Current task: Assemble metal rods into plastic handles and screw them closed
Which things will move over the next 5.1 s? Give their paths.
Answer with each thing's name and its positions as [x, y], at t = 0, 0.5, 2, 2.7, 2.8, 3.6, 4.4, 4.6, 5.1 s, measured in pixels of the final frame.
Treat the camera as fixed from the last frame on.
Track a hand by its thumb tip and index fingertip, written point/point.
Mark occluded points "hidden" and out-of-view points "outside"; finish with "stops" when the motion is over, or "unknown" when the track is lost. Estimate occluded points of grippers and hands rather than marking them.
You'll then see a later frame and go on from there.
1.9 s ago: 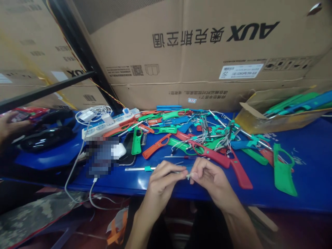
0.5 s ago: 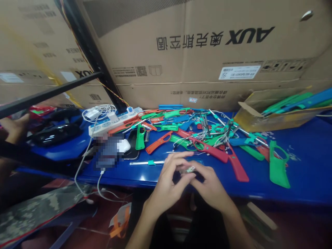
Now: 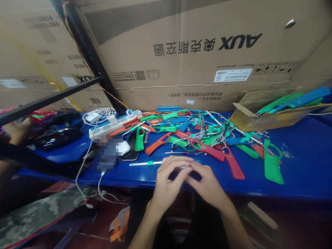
small clear lighter fuel tank: [186, 167] [202, 159] [190, 164] stops
left hand: [189, 168]/[192, 166] [178, 154]/[178, 152] [178, 165]/[183, 164] [178, 165]/[184, 165] [179, 165]/[184, 166] [180, 166]/[183, 168] [181, 165]/[182, 167] [181, 165]/[182, 168] [177, 162]/[179, 157]
right hand: [181, 173]/[174, 165] [197, 165]/[195, 159] [188, 168]/[184, 163] [188, 168]/[185, 163] [188, 169]/[185, 163] [188, 169]/[184, 165] [190, 169]/[185, 166] [189, 169]/[184, 167] [188, 166]/[184, 162]

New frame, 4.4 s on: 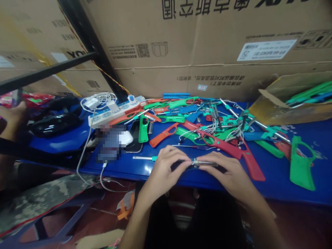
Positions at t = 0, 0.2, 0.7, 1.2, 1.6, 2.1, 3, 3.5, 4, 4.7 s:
small clear lighter fuel tank: [205, 164] [204, 164] [203, 161] [204, 159] [202, 160] [199, 161] [198, 162] [198, 162] [201, 160] hidden
blue handle half with metal rod: [155, 158] [155, 158] [155, 158] [182, 162] [181, 163] [182, 163] [181, 163] [181, 163] [182, 161] [164, 159]
blue handle cover half: [192, 118] [192, 118] [192, 118] [192, 118] [192, 118] [192, 118] [192, 118] [192, 118] [195, 115] [211, 146]
left hand: [191, 163]/[192, 165] [191, 162]/[192, 165] [186, 158]/[189, 153] [183, 171]/[182, 160] [183, 170]/[179, 160] [182, 169]/[179, 160] [182, 170]/[180, 161] [182, 169]/[177, 153] [198, 118]/[195, 118] [211, 132]/[211, 132]
right hand: [201, 167]/[195, 163] [200, 167]/[194, 164] [199, 164]/[194, 159] [200, 161]/[195, 159] [200, 161]/[194, 159] [202, 160]/[192, 159] [197, 168]/[187, 163] [196, 170]/[190, 160] [196, 167]/[192, 154] [223, 153]/[210, 144]

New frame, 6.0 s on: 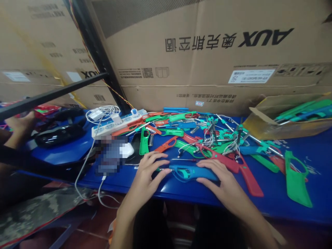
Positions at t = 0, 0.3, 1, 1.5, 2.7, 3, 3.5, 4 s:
blue handle half with metal rod: [177, 172] [177, 173] [177, 173] [178, 173] [179, 185] [191, 170] [185, 197] [211, 214]
blue handle cover half: [194, 173] [193, 174] [193, 175] [193, 175] [194, 191] [205, 189] [190, 230] [210, 228]
left hand: [168, 170]/[171, 165] [169, 172]/[173, 168] [169, 171]/[172, 168] [170, 171]/[173, 164] [171, 180]/[177, 176] [160, 190]/[162, 169] [177, 186]/[195, 200] [213, 214]/[219, 228]
right hand: [199, 177]/[197, 168] [198, 178]/[196, 170] [197, 179]/[194, 171] [197, 178]/[194, 172] [207, 191]/[194, 181] [200, 198]/[197, 192] [203, 243]/[194, 231] [214, 190]/[199, 195]

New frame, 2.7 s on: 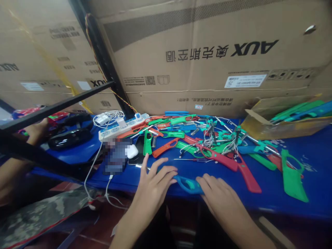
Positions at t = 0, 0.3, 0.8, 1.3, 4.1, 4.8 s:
blue handle half with metal rod: [182, 181] [192, 167] [186, 191] [210, 204] [178, 147] [170, 145]
blue handle cover half: [195, 187] [205, 184] [192, 219] [210, 219] [176, 162] [169, 158]
left hand: [173, 177]/[179, 173] [164, 182]/[165, 164] [179, 180]/[196, 194] [212, 205]/[219, 220] [175, 155]/[180, 169] [167, 149]/[173, 158]
right hand: [207, 187]/[196, 179] [200, 192]/[198, 188] [203, 231]/[195, 223] [212, 182]/[199, 188] [253, 168]/[251, 172] [170, 172]/[170, 177]

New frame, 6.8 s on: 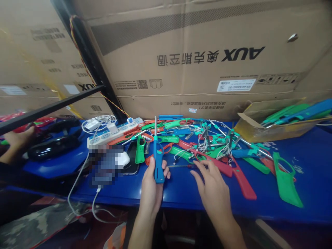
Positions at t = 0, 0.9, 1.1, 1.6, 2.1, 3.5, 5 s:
red-handled screwdriver: [191, 166] [205, 172] [202, 176] [194, 179] [195, 180] [189, 174] [187, 173]
right hand: [194, 168]/[192, 164] [220, 172]/[210, 172] [217, 172]/[208, 173] [205, 172]/[197, 174] [206, 173]/[198, 174] [198, 173]/[197, 161] [198, 172]/[196, 160]

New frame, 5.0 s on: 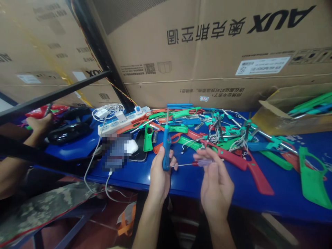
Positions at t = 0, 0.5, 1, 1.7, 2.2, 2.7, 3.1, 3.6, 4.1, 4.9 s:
red-handled screwdriver: [196, 164] [193, 164] [192, 164] [191, 164] [191, 163] [191, 162] [191, 163] [190, 164] [190, 163] [187, 166]
left hand: [167, 145]/[170, 152] [164, 144]/[168, 151] [164, 145]/[167, 151] [163, 144]/[167, 151] [164, 145]/[168, 152] [165, 144]/[167, 152] [163, 145]/[166, 152] [163, 146]/[165, 150] [162, 147]/[164, 149] [159, 144]/[163, 147]
right hand: [209, 163]/[207, 151] [204, 162]/[204, 148] [200, 163]/[201, 153] [200, 163]/[200, 151] [203, 161]/[201, 149] [204, 161]/[202, 147] [202, 161]/[201, 149] [202, 162]/[200, 150] [202, 162]/[200, 148] [195, 163]/[192, 158]

